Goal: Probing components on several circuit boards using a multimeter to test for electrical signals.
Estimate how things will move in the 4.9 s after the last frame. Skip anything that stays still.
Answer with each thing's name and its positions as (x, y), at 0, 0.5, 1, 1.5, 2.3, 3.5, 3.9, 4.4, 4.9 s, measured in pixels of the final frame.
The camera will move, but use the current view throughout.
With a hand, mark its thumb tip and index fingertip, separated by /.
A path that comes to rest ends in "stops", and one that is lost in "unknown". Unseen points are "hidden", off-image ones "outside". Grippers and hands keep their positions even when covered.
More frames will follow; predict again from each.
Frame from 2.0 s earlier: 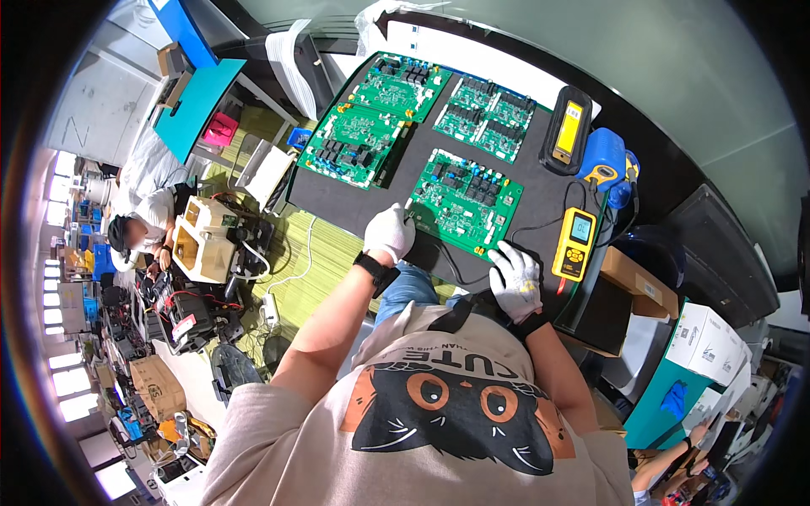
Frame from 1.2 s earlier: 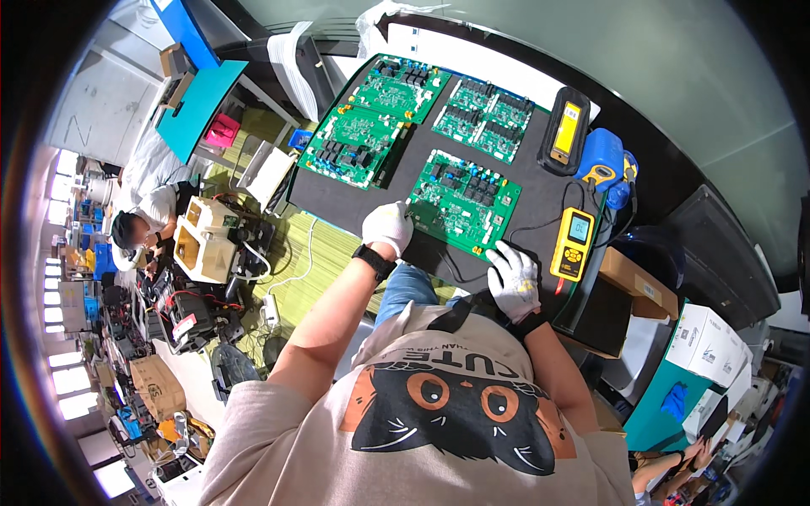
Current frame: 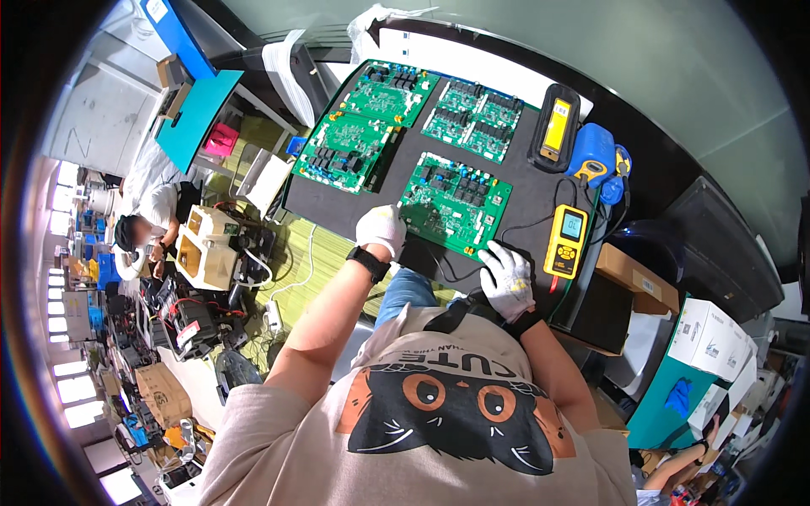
left hand: (399, 219)/(395, 219) (402, 221)/(394, 222) (407, 218)/(399, 219) (414, 217)/(405, 221) (415, 226)/(401, 223) (412, 220)/(403, 218) stops

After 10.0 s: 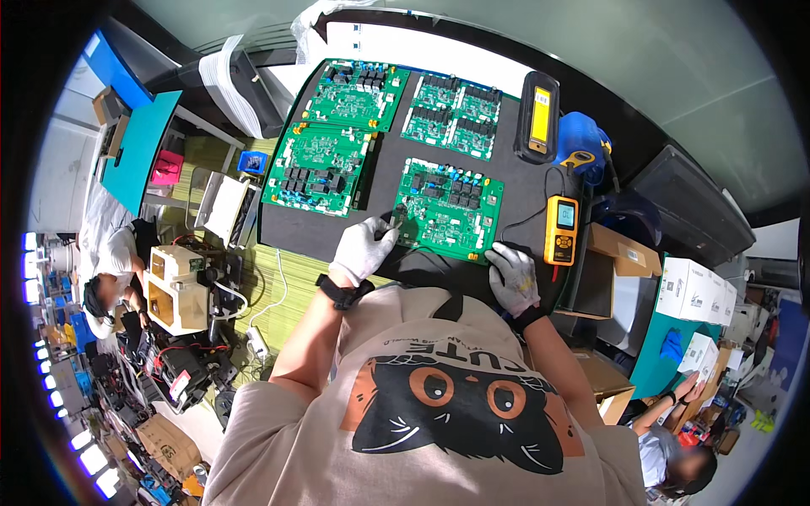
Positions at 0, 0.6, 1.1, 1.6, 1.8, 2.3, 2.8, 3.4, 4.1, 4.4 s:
black meter probe with cable: (395, 223) (412, 238) (404, 240) (402, 238) (402, 232) (412, 214) (412, 210) (420, 213) (421, 248) (427, 252)
left hand: (396, 232)/(386, 231) (410, 248)/(406, 240) (402, 249)/(396, 241) (400, 246)/(396, 239) (401, 241)/(398, 233) (412, 234)/(410, 229) (408, 231)/(409, 230) (409, 231)/(412, 228) (424, 262)/(415, 253) (431, 260)/(422, 253)

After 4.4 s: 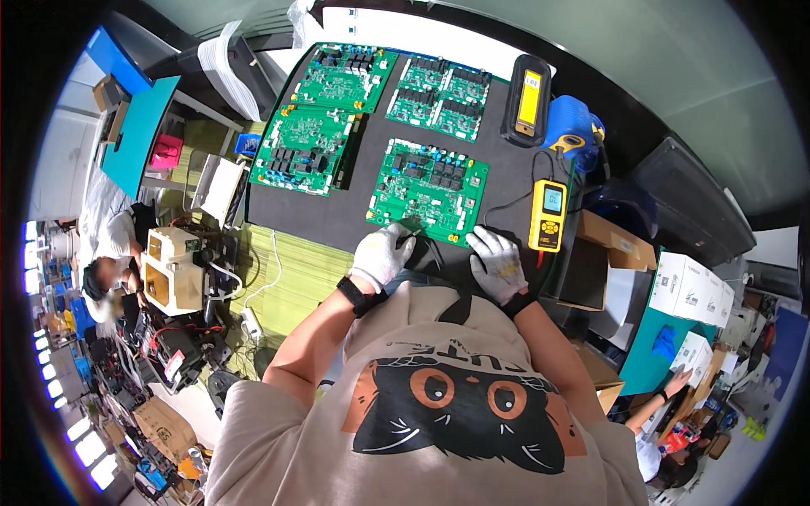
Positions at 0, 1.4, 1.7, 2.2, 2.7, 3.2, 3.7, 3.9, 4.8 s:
black meter probe with cable: (410, 233) (426, 209) (432, 208) (428, 218) (433, 214) (437, 208) (437, 206) (435, 206) (431, 210)
left hand: (413, 241)/(405, 234) (421, 225)/(422, 222) (423, 223)/(422, 224) (422, 227)/(418, 222) (423, 224)/(423, 219) (424, 220)/(425, 217) stops

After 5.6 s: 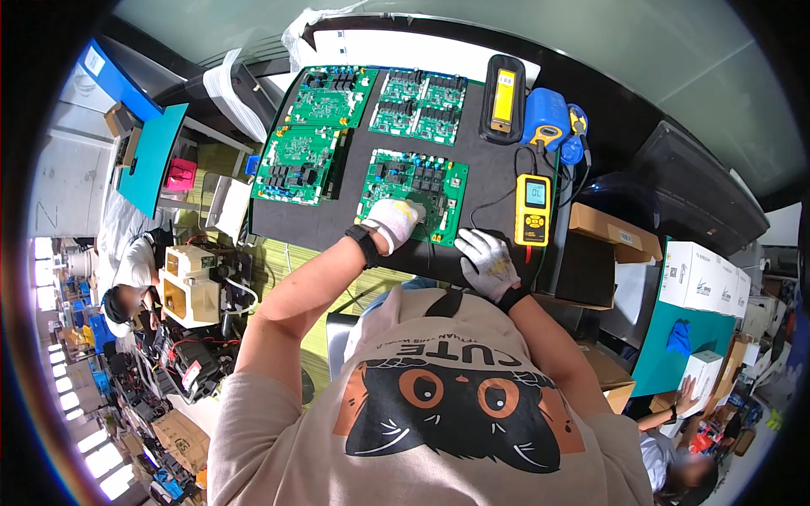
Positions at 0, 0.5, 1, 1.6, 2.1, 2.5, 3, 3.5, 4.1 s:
black meter probe with cable: (423, 209) (422, 209) (421, 207) (431, 191) (432, 190) (432, 190) (433, 190) (423, 197) (432, 206)
left hand: (413, 218)/(413, 214) (412, 218)/(412, 215) (417, 218)/(414, 212) (423, 206)/(423, 203) (422, 207)/(425, 203) (419, 209)/(423, 203) (422, 208)/(425, 202) (418, 208)/(415, 205) (430, 212)/(421, 211)

